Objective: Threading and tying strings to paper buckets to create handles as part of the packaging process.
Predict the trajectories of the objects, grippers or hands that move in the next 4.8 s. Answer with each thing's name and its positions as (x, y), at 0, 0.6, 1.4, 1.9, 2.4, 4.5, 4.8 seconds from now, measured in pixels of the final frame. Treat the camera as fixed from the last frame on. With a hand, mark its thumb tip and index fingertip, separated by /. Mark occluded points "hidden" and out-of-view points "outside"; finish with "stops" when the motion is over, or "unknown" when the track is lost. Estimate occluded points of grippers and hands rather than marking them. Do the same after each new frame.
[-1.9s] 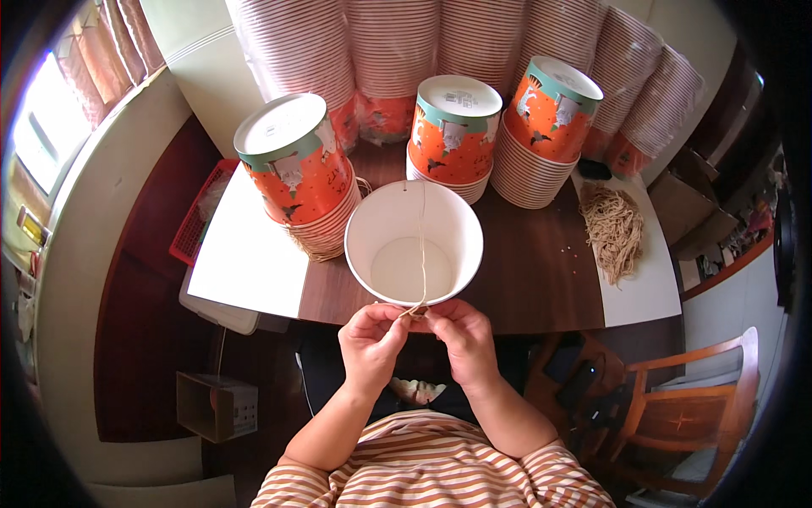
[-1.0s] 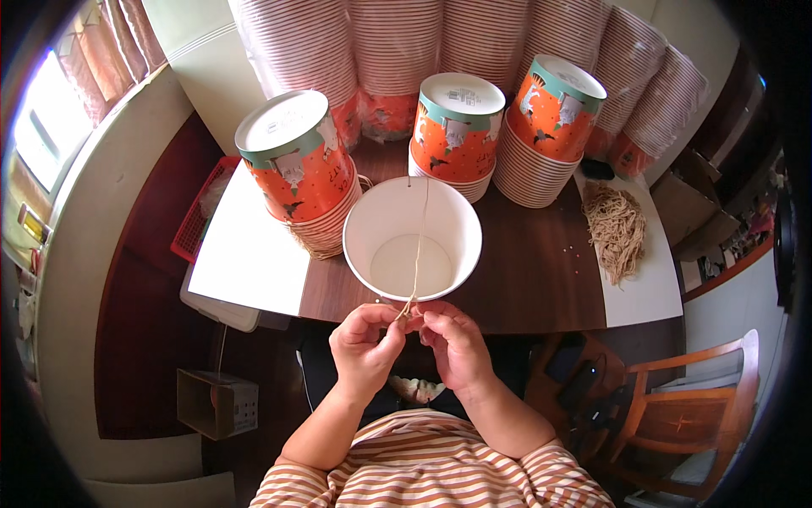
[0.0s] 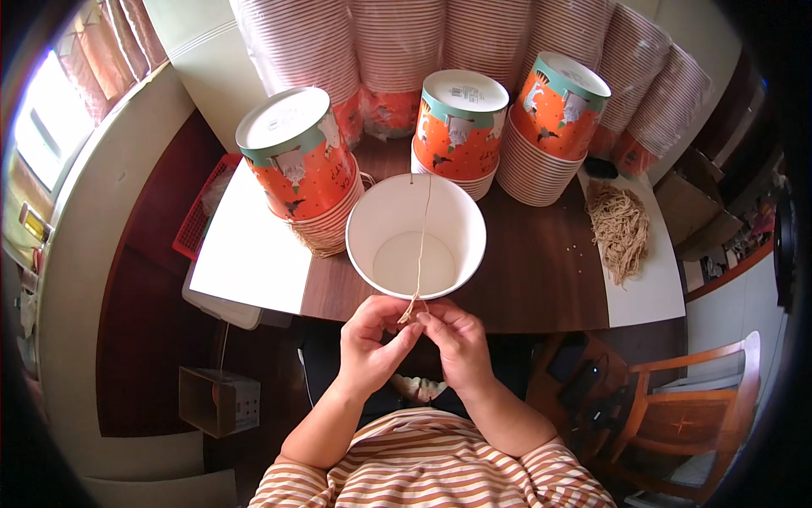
left hand: (413, 326)/(410, 306) (405, 319)/(403, 315) (417, 326)/(415, 306) (410, 321)/(410, 314) (396, 315)/(406, 312) (405, 344)/(410, 342) (407, 346)/(411, 341)
right hand: (423, 315)/(411, 309) (426, 314)/(421, 313) (421, 317)/(420, 315) (424, 313)/(423, 311) (426, 311)/(425, 307) (417, 329)/(407, 332) (418, 316)/(408, 316)

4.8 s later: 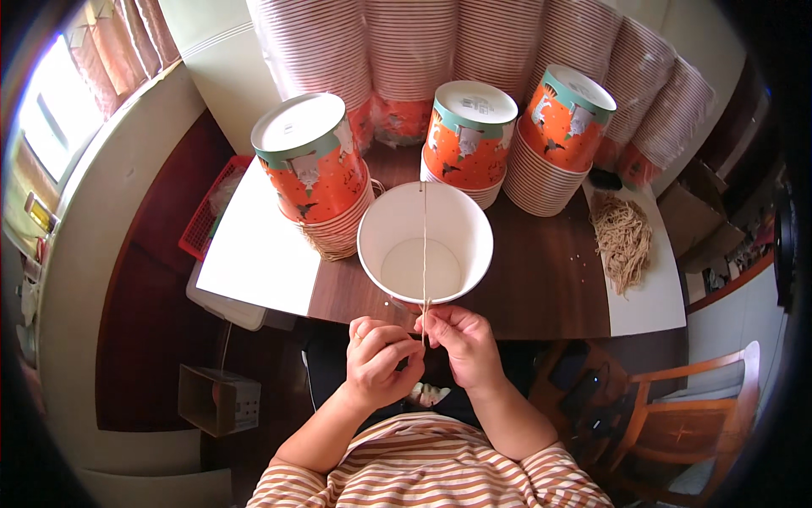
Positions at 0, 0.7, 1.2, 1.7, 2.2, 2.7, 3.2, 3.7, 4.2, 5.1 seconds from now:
orange printed paper bucket: (425, 246) (414, 247) (415, 246) (414, 246) (419, 241) (417, 241) (420, 238) (408, 240) (412, 239) (432, 223)
tan twine handle string: (424, 279) (405, 282) (418, 286) (419, 279) (419, 273) (421, 270) (421, 268) (405, 266) (460, 286) (480, 183)
left hand: (413, 349)/(418, 344) (425, 347)/(419, 330) (434, 325)/(428, 316) (433, 336)/(434, 333) (426, 331)/(424, 329) (419, 321)/(416, 315) (420, 322)/(419, 317) (407, 322)/(406, 312) (402, 317)/(390, 296) (359, 246)/(353, 220)
right hand: (426, 319)/(416, 320) (439, 310)/(431, 309) (445, 312)/(437, 308) (442, 303)/(436, 306) (435, 298)/(434, 304) (456, 292)/(460, 293) (434, 296)/(434, 295) (448, 259)/(435, 238) (485, 226)/(482, 217) (541, 253)/(530, 241)

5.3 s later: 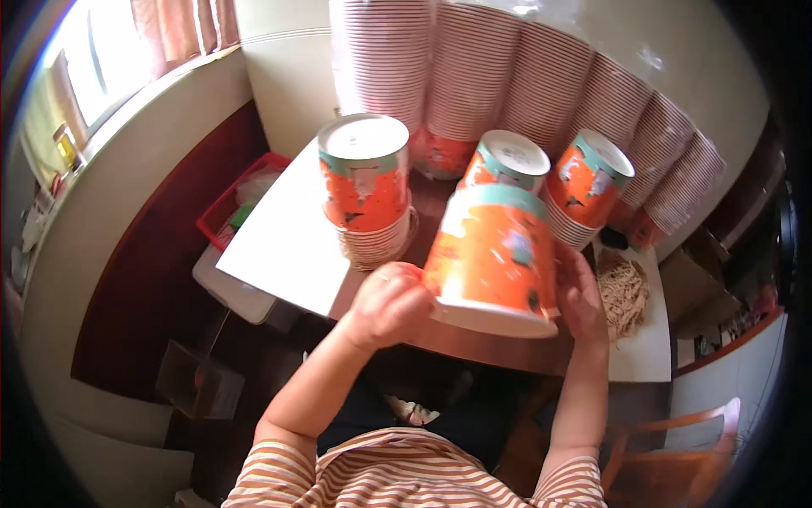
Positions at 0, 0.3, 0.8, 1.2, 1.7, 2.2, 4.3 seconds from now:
orange printed paper bucket: (492, 260) (508, 293) (476, 237) (423, 117) (360, 123) (356, 166) (367, 170)
tan twine handle string: (548, 311) (556, 365) (470, 334) (396, 216) (386, 210) (375, 238) hidden
left hand: (427, 296)/(429, 289) (448, 327)/(446, 324) (390, 264)/(390, 238) (296, 199)/(283, 173) (299, 176)/(297, 160) (319, 178)/(316, 165) (346, 220)/(319, 189)
right hand: (573, 289)/(556, 241) (581, 299)/(572, 236) (565, 258)/(576, 240) (500, 128)/(505, 115) (405, 102)/(405, 89) (384, 144)/(388, 142) (419, 174)/(429, 143)

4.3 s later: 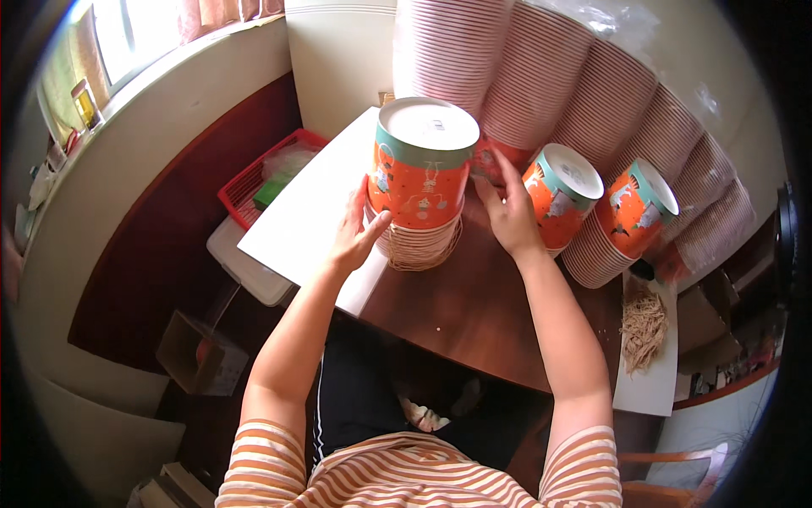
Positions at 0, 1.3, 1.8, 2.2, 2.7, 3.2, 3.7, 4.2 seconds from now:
right hand: (479, 179)/(490, 147) (438, 231)/(435, 239) (444, 242)/(442, 244) (453, 222)/(451, 227) (457, 231)/(454, 239) (447, 253)/(451, 266) (452, 224)/(451, 214) (453, 252)/(453, 248)

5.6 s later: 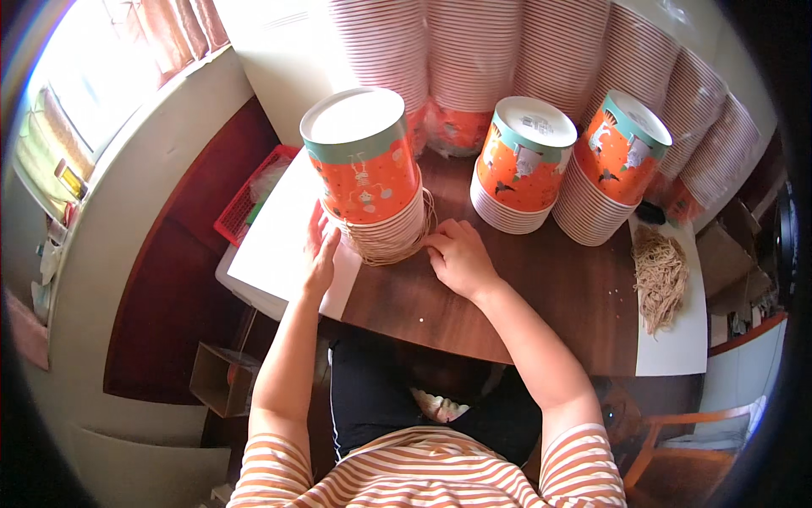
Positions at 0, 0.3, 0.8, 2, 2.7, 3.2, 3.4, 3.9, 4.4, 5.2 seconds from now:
left hand: (337, 228)/(317, 200) (339, 228)/(318, 202) (340, 232)/(315, 204) (397, 252)/(393, 248) (400, 257)/(399, 253) (403, 256)/(400, 252) (397, 261)/(394, 256) (322, 225)/(300, 199) (321, 219)/(321, 202) (378, 293)/(368, 266)
right hand: (431, 249)/(428, 242) (416, 241)/(419, 234) (416, 250)/(420, 246) (421, 244)/(421, 247) (410, 230)/(414, 238) (426, 224)/(433, 232) (436, 220)/(440, 210) (444, 175)/(449, 152) (406, 163)/(394, 122) (516, 157)/(522, 142)

